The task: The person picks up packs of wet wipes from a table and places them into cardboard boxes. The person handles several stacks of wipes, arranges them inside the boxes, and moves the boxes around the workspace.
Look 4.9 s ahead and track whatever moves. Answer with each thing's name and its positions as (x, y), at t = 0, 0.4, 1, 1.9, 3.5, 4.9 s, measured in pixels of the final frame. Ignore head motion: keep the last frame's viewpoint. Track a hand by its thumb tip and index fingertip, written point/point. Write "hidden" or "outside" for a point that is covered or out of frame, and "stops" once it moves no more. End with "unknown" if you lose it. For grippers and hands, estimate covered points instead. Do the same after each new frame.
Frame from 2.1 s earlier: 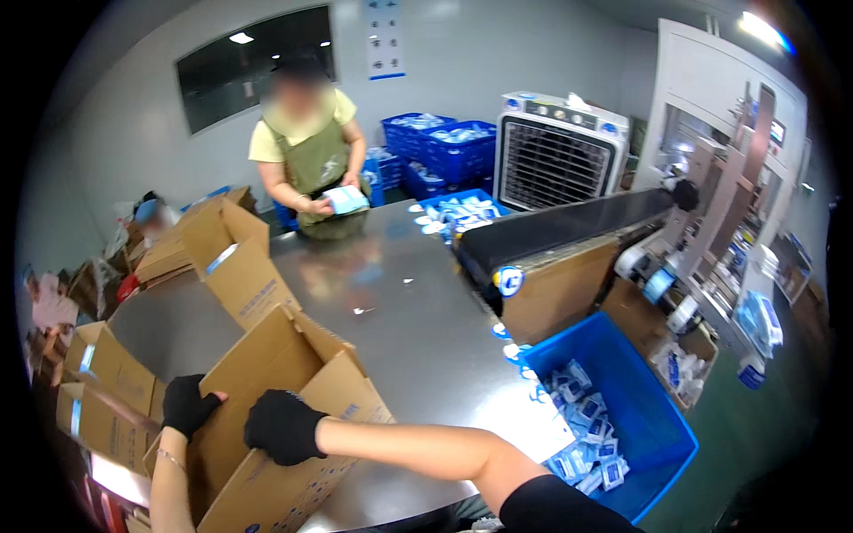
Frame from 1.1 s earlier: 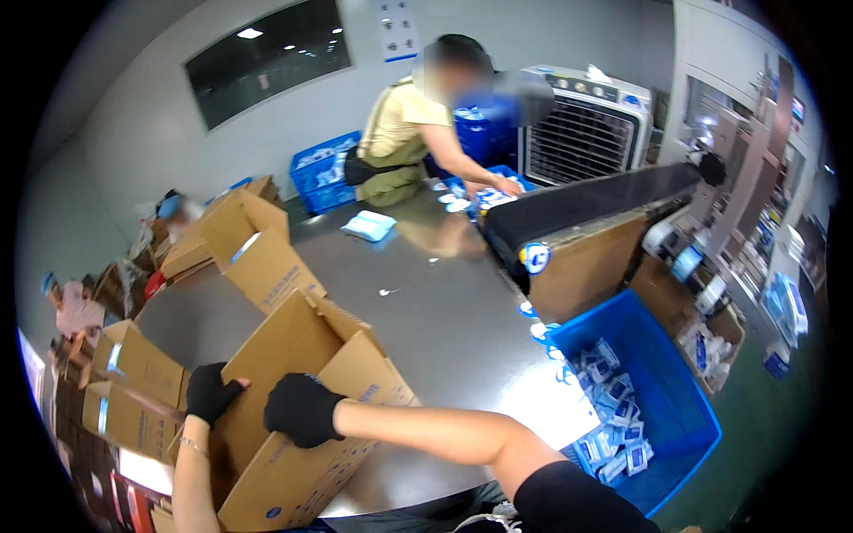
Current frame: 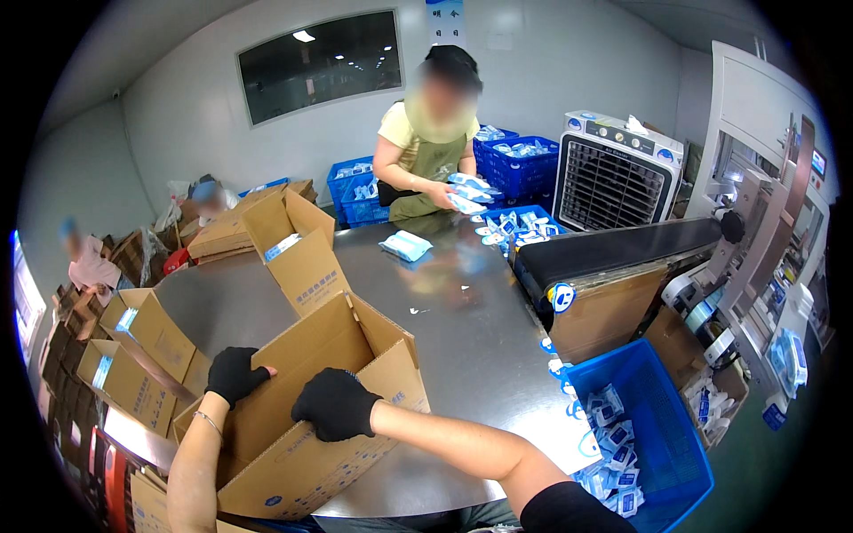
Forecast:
left hand: (275, 370)/(260, 358) (273, 374)/(258, 362) (250, 359)/(246, 348) (238, 355)/(236, 342) (256, 361)/(235, 347) (251, 360)/(236, 343)
right hand: (323, 422)/(309, 417) (323, 424)/(309, 420) (313, 431)/(288, 411) (313, 433)/(285, 409) (307, 428)/(280, 407) (307, 429)/(282, 407)

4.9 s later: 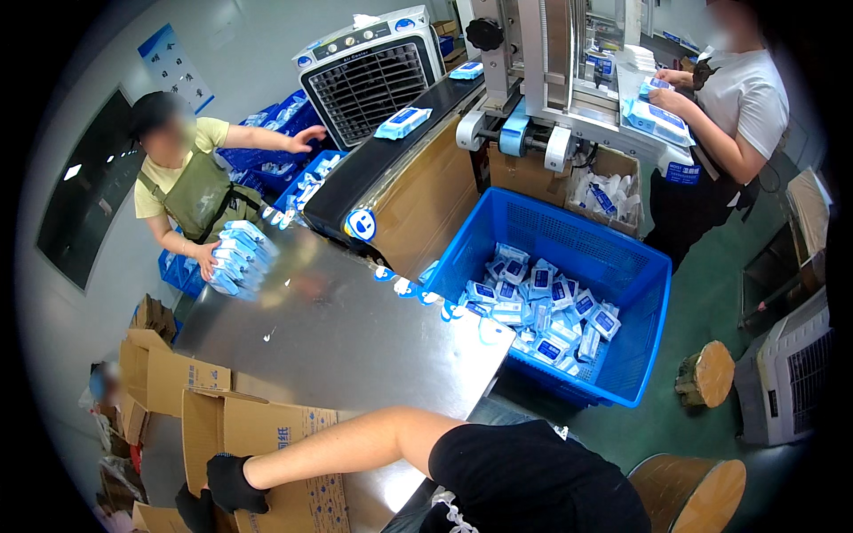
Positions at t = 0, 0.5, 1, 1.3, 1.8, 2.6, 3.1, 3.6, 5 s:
open cardboard box: (260, 466) (261, 464) (261, 465) (261, 465) (267, 478) (264, 478) (260, 474) (269, 475) (273, 481)
pair of blue wipe packs: hidden hidden hidden hidden (308, 263) (308, 263) (308, 263) (308, 263) (392, 394)
left hand: (204, 489)/(189, 487) (207, 488)/(192, 483) (206, 488)/(190, 486) (206, 488)/(188, 485) (212, 485)/(197, 479) (214, 486)/(202, 484) (214, 489)/(204, 489) (218, 492)/(206, 493) (211, 490)/(195, 488)
right hand: (268, 507)/(243, 506) (268, 506)/(243, 506) (269, 507)/(242, 506) (269, 505)/(242, 503) (261, 499)/(253, 503) (262, 501)/(260, 501) (266, 511)/(260, 511) (243, 240)/(246, 237) (422, 403)/(389, 364)

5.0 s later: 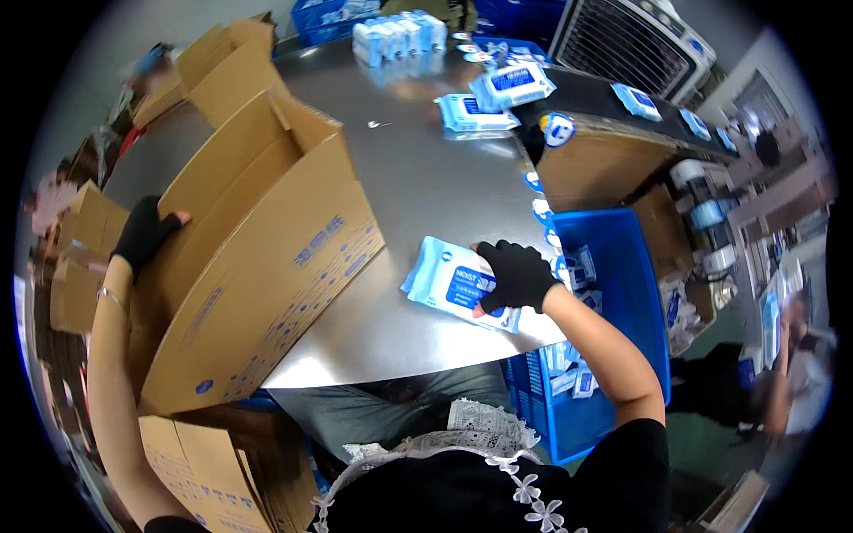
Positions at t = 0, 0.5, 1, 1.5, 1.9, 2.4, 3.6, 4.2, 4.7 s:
open cardboard box: (253, 253) (266, 251) (257, 259) (237, 257) (203, 288) (213, 279) (200, 264) stops
pair of blue wipe packs: (460, 282) (446, 314) (423, 309) (410, 334) (150, 168) (271, 214) hidden hidden hidden
stack of three blue wipe packs: (482, 107) (482, 107) (482, 107) (482, 107) (482, 107) hidden (436, 225) (383, 286) (383, 271)
left hand: (181, 217)/(166, 202) (187, 216)/(169, 201) (194, 212)/(180, 198) (181, 221)/(168, 214) (150, 237)/(150, 236) (173, 230)/(165, 234) (449, 266)/(419, 252) (320, 268)/(386, 266) (385, 299)/(362, 253)
right hand: (477, 316)/(479, 256) (474, 356)/(473, 291) (453, 345)/(447, 297) (444, 359)/(425, 265) (158, 187)/(166, 133) (260, 233)/(268, 222) (423, 181)/(429, 206) (432, 314)/(392, 264) (391, 319)/(383, 258)

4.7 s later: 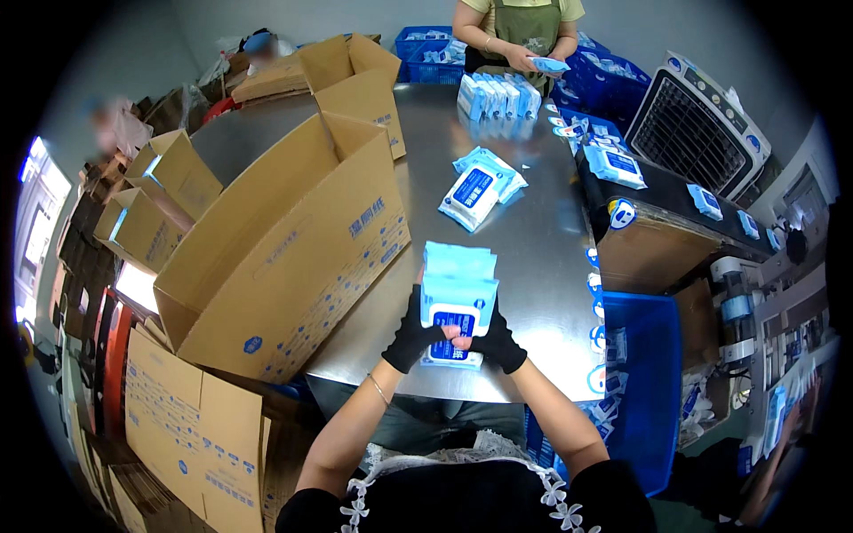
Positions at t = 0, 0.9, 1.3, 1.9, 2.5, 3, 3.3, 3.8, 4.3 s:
open cardboard box: (287, 247) (287, 247) (287, 277) (295, 278) (306, 251) (294, 245) stops
stack of three blue wipe packs: (457, 300) (412, 264) (247, 142) (341, 252) (316, 227) stops
pair of blue wipe packs: (482, 188) (482, 188) (482, 188) (482, 188) (482, 188) (482, 188) (482, 191) (494, 156) (493, 198)
left hand: (452, 324)/(440, 281) (315, 337)/(281, 266) (285, 295)/(269, 305) (316, 325)/(272, 298) (279, 281)/(267, 280) (465, 259)/(460, 233) (485, 214)/(458, 186) (499, 153)/(478, 154) (495, 192)/(490, 190)
right hand: (455, 341)/(458, 290) (438, 285)/(402, 262) (240, 103)/(244, 120) (330, 270)/(341, 206) (553, 147)/(565, 134) (542, 292)/(563, 275) (540, 286)/(560, 269) (535, 280)/(554, 261) (559, 158)/(566, 148)

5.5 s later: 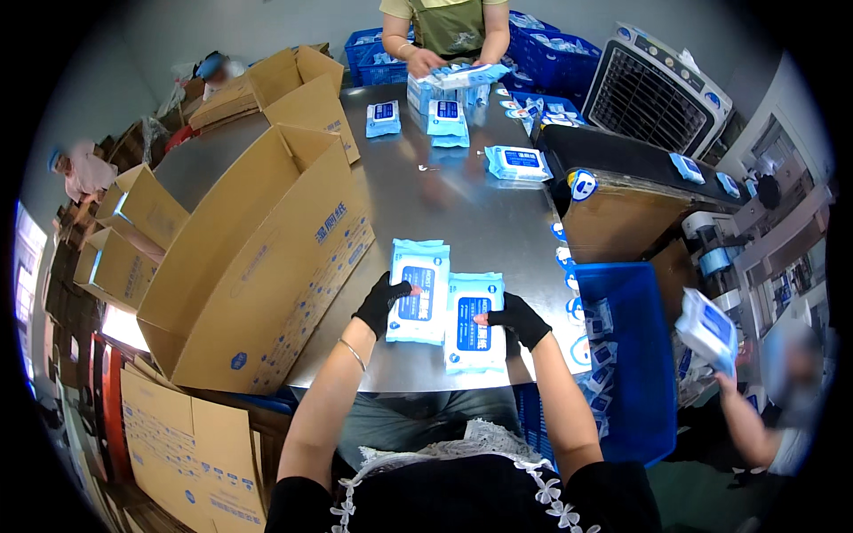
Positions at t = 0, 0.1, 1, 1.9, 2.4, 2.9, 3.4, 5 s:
open cardboard box: (260, 260) (260, 260) (260, 260) (260, 260) (260, 260) (260, 260) (260, 260) (222, 284)
pair of blue wipe packs: (418, 289) (415, 291) (389, 339) (380, 343) (362, 333) (385, 332) (381, 321) (237, 319)
pair of blue wipe packs: (476, 322) (472, 325) (461, 339) (452, 331) (496, 207) (255, 270) (294, 299) hidden
left hand: (419, 291)/(416, 277) (414, 301)/(409, 281) (400, 379)/(377, 321) (392, 382)/(379, 334) (367, 353)/(360, 328) (371, 366)/(356, 326) (382, 360)/(361, 317) (230, 368)/(222, 380)
right hand: (478, 320)/(477, 300) (474, 328)/(474, 300) (452, 375)/(462, 315) (447, 370)/(438, 326) (453, 247)/(453, 208) (228, 284)/(237, 275) (272, 325)/(268, 306) (225, 326)/(234, 316)

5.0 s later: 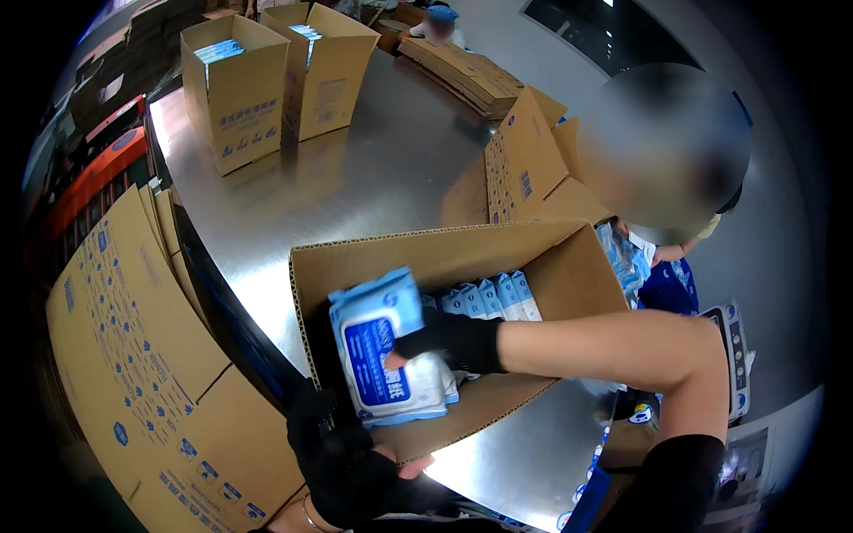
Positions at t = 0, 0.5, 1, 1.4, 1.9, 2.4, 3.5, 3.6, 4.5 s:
open cardboard box: (446, 333) (429, 327) (432, 311) (435, 309) (442, 310) (446, 335) (418, 304) (429, 289) (432, 291)
single blue wipe pack: hidden hidden (554, 340) (538, 375) (536, 382) (697, 380) (332, 348) stops
small stack of blue wipe packs: hidden hidden (625, 339) (625, 339) (625, 339) (625, 339) (625, 339) (625, 339) (534, 394)
left hand: (407, 451)/(375, 451) (408, 457)/(368, 470) (376, 435)/(341, 445) (383, 448)/(349, 455) (404, 442)/(369, 453) (413, 470)/(388, 471) (358, 441)/(337, 439) (353, 429)/(328, 420) (537, 415)/(518, 380)
right hand: (388, 364)/(369, 331) (369, 337)/(386, 303) (569, 349)/(576, 329) (535, 374)/(530, 353) (530, 390)/(539, 369) (692, 411)/(672, 360) (448, 279)/(421, 240) (627, 219)/(609, 189) (551, 379)/(546, 382)

